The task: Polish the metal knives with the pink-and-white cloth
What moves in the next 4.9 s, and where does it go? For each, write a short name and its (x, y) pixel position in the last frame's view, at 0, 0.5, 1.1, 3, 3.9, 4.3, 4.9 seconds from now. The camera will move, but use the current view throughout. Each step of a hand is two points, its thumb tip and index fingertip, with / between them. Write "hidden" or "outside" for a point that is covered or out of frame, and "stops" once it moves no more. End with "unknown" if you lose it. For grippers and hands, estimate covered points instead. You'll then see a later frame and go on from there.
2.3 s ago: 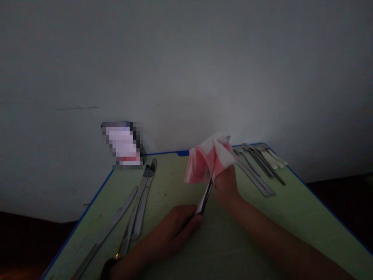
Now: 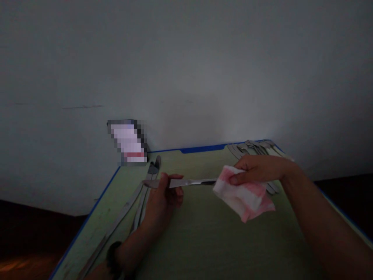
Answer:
pink-and-white cloth: (242, 194) (204, 206) (231, 202) hidden (213, 185) (213, 185) (193, 189)
metal table knife: (189, 183) (188, 193) (210, 191) (174, 174) (249, 166) (247, 169) (248, 171)
metal table knife: (112, 230) (112, 230) (112, 230) (112, 230) (112, 230) (106, 238) (100, 247)
left hand: (167, 173)/(180, 178) (184, 184)/(190, 189) (193, 189)/(193, 196) (152, 161)/(159, 174) (177, 178)/(180, 177) (173, 179)/(176, 178) (129, 206)/(124, 207)
right hand: (231, 184)/(236, 191) (195, 194)/(205, 200) (218, 190)/(228, 194) (193, 194)/(186, 175) (244, 159)/(233, 152) (240, 159)/(235, 155) (199, 187)/(192, 171)

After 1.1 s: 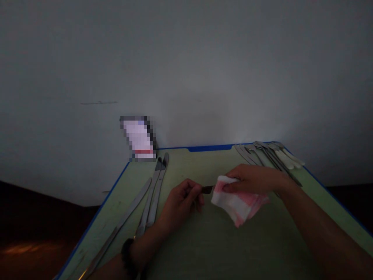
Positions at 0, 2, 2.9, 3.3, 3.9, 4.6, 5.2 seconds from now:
pink-and-white cloth: (238, 202) hidden (220, 184) (220, 184) (200, 187) (205, 174) (214, 170)
metal table knife: (219, 189) (186, 171) (257, 167) (255, 170) stops
metal table knife: (118, 227) (118, 227) (118, 227) (114, 232) (110, 237) (126, 229) (184, 200)
left hand: (201, 187)/(200, 194) (164, 156)/(170, 170) (185, 175)/(188, 174) (181, 176)/(184, 175) (138, 199)/(132, 200) (158, 181)/(161, 181) (194, 175)/(191, 165)
right hand: (226, 189)/(235, 194) (203, 191)/(195, 172) (251, 160)/(240, 152) (248, 159)/(242, 155) (206, 186)/(199, 169) (211, 171)/(207, 167) (224, 159)/(223, 158)

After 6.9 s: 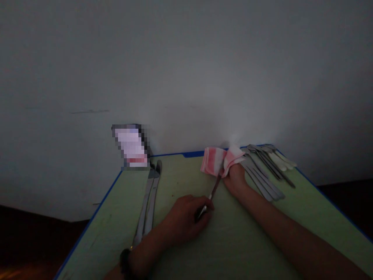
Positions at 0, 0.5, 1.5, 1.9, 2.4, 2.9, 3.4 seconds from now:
pink-and-white cloth: (213, 165) (220, 164) (209, 166) (203, 171) (195, 180) (194, 181) (198, 153)
metal table knife: (214, 189) (211, 187) (209, 185) (208, 178) stops
left hand: (208, 214)/(212, 209) (206, 209)/(211, 207) (206, 199)/(202, 210) (205, 194)/(202, 207) (209, 202)/(203, 218) (208, 205)/(206, 219) (211, 201)/(212, 214)

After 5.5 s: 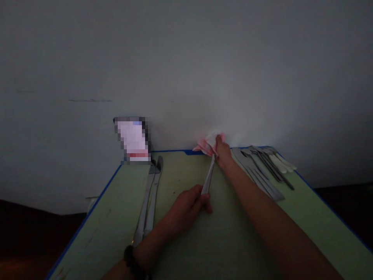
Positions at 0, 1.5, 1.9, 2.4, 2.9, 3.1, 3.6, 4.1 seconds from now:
pink-and-white cloth: (209, 145) (199, 179) (196, 182) stops
left hand: (208, 195)/(209, 208) (207, 194)/(206, 205) (206, 194)/(203, 205) (207, 192)/(201, 207) stops
right hand: (219, 135)/(212, 145) (209, 178)/(204, 189) (208, 179)/(205, 196) (207, 178)/(202, 191) (207, 179)/(201, 189) stops

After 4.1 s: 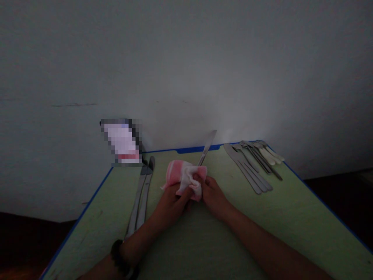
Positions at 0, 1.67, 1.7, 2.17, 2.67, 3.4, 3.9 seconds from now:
pink-and-white cloth: (185, 179) (186, 180) (186, 180) (190, 177) (191, 177) (198, 170) (224, 157)
metal table knife: (200, 165) (199, 174) (199, 174) (202, 172) (203, 173) (203, 187) (213, 188)
left hand: (194, 187)/(189, 205) (197, 198)/(193, 216) (198, 200)/(194, 218) (196, 190)/(195, 206) (202, 202)/(196, 213) (202, 203)/(194, 216) (204, 211)/(194, 223)
right hand: (194, 176)/(188, 185) (195, 174)/(191, 183) (196, 173)/(191, 182) (201, 170)/(194, 176) (202, 167)/(194, 177) (211, 161)/(203, 170) (236, 150)/(228, 153)

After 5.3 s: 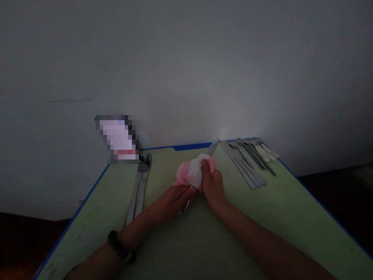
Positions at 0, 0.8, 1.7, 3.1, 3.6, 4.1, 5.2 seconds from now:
pink-and-white cloth: (195, 172) (196, 163) (185, 166) (212, 154) (191, 168) (212, 153) (222, 151)
metal table knife: (199, 178) (200, 170) (197, 162) (200, 182) (189, 180) (199, 182) (199, 181)
left hand: (195, 191)/(190, 206) (195, 194)/(198, 204) (190, 182)/(191, 195) (198, 190)/(196, 204) (193, 187)/(192, 195) (197, 189)/(193, 203) (194, 192)/(194, 194)
right hand: (205, 161)/(202, 178) (199, 162)/(195, 167) (187, 174)/(190, 185) (219, 150)/(213, 161) (192, 169)/(193, 185) (218, 150)/(216, 165) (222, 150)/(211, 163)

